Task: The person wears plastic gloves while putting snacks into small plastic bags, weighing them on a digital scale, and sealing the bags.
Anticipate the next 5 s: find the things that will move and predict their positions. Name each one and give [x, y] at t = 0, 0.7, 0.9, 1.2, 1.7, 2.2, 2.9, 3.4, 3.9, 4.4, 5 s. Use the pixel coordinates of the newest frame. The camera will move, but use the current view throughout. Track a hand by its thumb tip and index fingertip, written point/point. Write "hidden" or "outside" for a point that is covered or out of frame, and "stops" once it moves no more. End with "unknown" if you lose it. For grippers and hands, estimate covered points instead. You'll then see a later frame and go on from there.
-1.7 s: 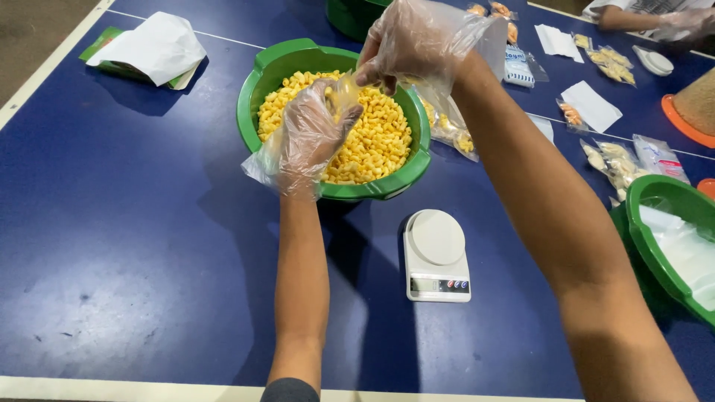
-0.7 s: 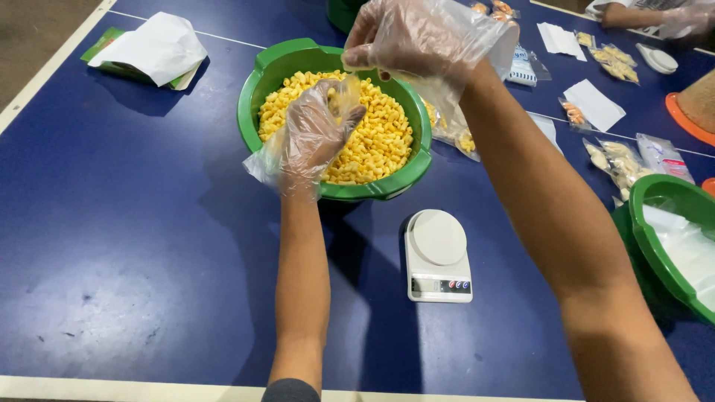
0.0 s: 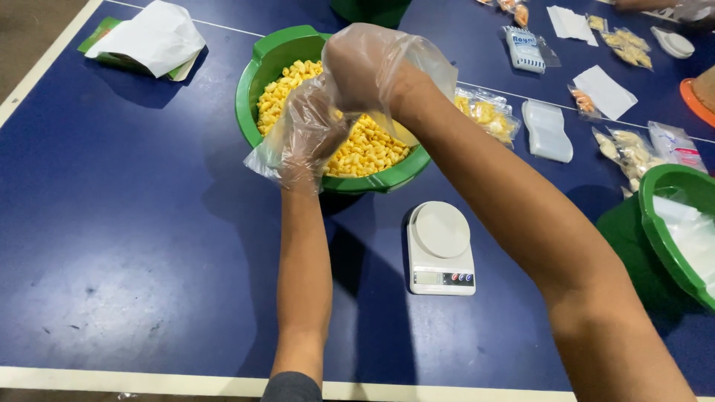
small clear zip bag: [333, 112] [324, 98] [325, 95] [332, 96] [293, 70] [302, 72] [313, 79] [323, 91] [326, 93] [335, 89] [334, 95]
left hand: [370, 98]/[344, 98] [349, 101]/[349, 89] [350, 100]/[347, 89] [364, 96]/[357, 82] [321, 65]/[310, 53] [329, 70]/[315, 58] [336, 87]/[326, 70] [352, 93]/[336, 89] [355, 98]/[332, 83] [359, 104]/[341, 90] [355, 102]/[344, 93]
right hand: [340, 88]/[356, 93] [354, 56]/[361, 55] [349, 68]/[349, 63] [352, 70]/[352, 72] [344, 128]/[345, 113] [332, 138]/[334, 134] [334, 89]/[341, 90] [343, 61]/[343, 62] [343, 71]/[342, 65] [353, 68]/[364, 59] [347, 84]/[352, 79]

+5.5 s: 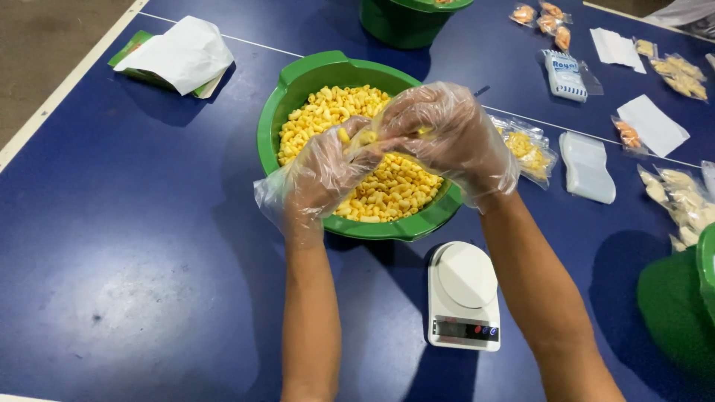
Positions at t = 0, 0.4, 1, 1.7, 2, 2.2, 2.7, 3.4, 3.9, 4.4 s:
small clear zip bag: [361, 141] [359, 141] [369, 143] [365, 143] [358, 140] [355, 141] [358, 138] [315, 140] [333, 151] [332, 139]
left hand: [382, 150]/[374, 142] [381, 146]/[374, 141] [405, 169]/[387, 133] [399, 161]/[371, 136] [382, 152]/[382, 136] [379, 154]/[384, 127] [380, 156]/[383, 136] [247, 138]/[351, 115] [288, 132]/[366, 133] [308, 125]/[362, 118]
right hand: [376, 148]/[386, 145] [375, 146]/[379, 147] [368, 105]/[372, 103] [344, 115]/[353, 110] [369, 127]/[379, 110] [371, 128]/[379, 120] [382, 113]/[387, 126] [380, 144]/[377, 132] [374, 158]/[365, 140] [388, 177]/[364, 156]

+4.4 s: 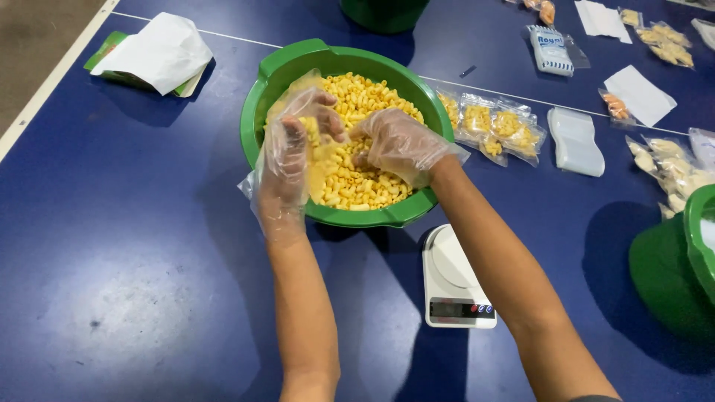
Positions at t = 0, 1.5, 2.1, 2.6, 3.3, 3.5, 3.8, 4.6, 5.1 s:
small clear zip bag: [309, 128] [326, 132] [329, 131] [337, 139] [334, 146] [334, 141] [325, 129] [384, 126] [386, 135]
pinch of yellow puffed snacks: hidden [369, 116] [383, 98] [384, 70] [365, 70] [363, 59] [377, 91] hidden hidden
left hand: [282, 115]/[340, 105] [320, 118]/[352, 112] [312, 118]/[356, 115] [317, 128]/[363, 127] [310, 132]/[369, 131] [314, 127]/[364, 118] [320, 135]/[352, 103] [422, 143]/[380, 97] [434, 141]/[397, 103]
right hand: [372, 164]/[347, 144] [364, 126]/[360, 113] [369, 110]/[370, 95] [361, 80]/[362, 79] [367, 86]/[344, 84] [357, 83]/[352, 79] [364, 113]/[373, 113] [392, 106]/[400, 124] [382, 139]/[384, 133]

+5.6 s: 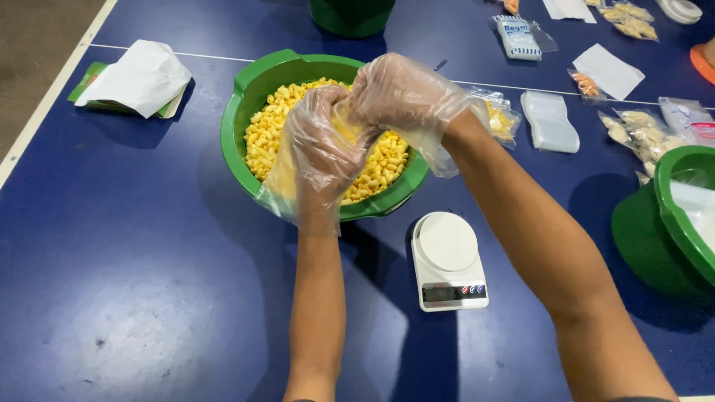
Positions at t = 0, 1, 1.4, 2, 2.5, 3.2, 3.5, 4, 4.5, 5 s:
small clear zip bag: [345, 123] [329, 114] [335, 116] [340, 122] [336, 121] [295, 158] [289, 147] [314, 152] [307, 148] [320, 159]
left hand: [386, 117]/[350, 104] [355, 111]/[326, 98] [358, 114]/[331, 106] [371, 124]/[342, 114] [367, 122]/[340, 114] [235, 130]/[303, 93] [207, 128]/[282, 94] [267, 108]/[336, 105] [222, 106]/[304, 88] [265, 111]/[342, 126]
right hand: [358, 122]/[356, 120] [348, 152]/[342, 146] [353, 112]/[345, 105] [352, 103]/[337, 93] [337, 99]/[332, 75] [342, 159]/[349, 150] [348, 180]/[347, 149] [362, 163]/[360, 154] [358, 142]/[356, 139] [348, 77]/[347, 83]

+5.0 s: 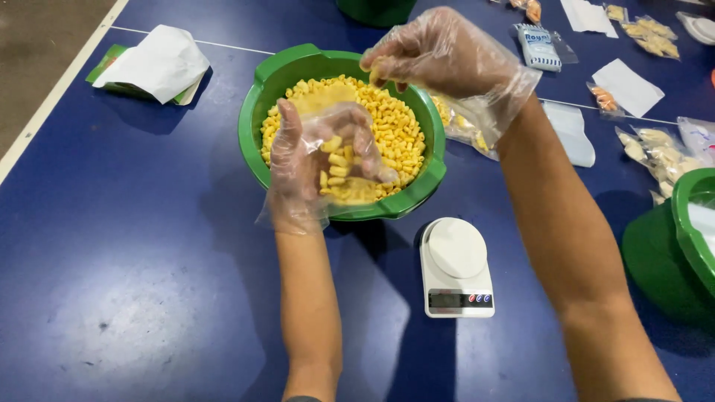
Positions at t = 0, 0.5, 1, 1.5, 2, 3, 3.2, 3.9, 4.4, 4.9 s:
small clear zip bag: [337, 154] [353, 167] [356, 167] [365, 148] [481, 218] [498, 212] [495, 213] [506, 202] [489, 226] [465, 239]
left hand: [286, 101]/[363, 122] [323, 129]/[396, 151] [321, 123]/[394, 145] [309, 116]/[398, 97] [507, 179]/[520, 164] [521, 228]/[494, 202] [528, 228]/[500, 200] [526, 247]/[501, 200] [463, 245]/[463, 222] [441, 249]/[442, 226]
right hand: [371, 72]/[368, 79] [367, 120]/[357, 105] [356, 120]/[349, 98] [505, 182]/[510, 166] [497, 246]/[484, 232] [487, 246]/[495, 237] [485, 241]/[494, 232] [488, 225]/[486, 209] [518, 204]/[521, 189] [500, 221]/[500, 211]

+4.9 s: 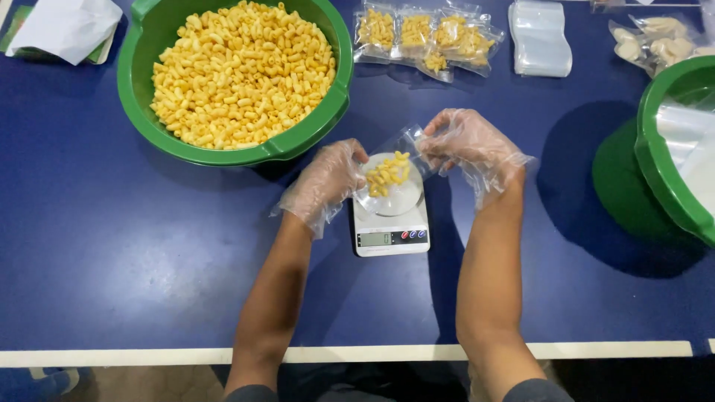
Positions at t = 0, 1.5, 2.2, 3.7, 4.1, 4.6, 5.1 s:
small clear zip bag: [388, 174] [394, 182] [397, 191] [370, 172] [372, 168] [353, 171] [23, 50]
left hand: [365, 187]/[366, 162] [368, 201]/[345, 192] [375, 210]/[364, 213] [367, 165]/[383, 116] [355, 158]/[380, 125] [340, 148]/[332, 130] [54, 16]/outside
right hand: [419, 149]/[424, 139] [424, 147]/[431, 129] [425, 162]/[422, 145] [399, 184]/[379, 134] [376, 179]/[375, 174] [347, 179]/[356, 149] [356, 131]/[366, 111]

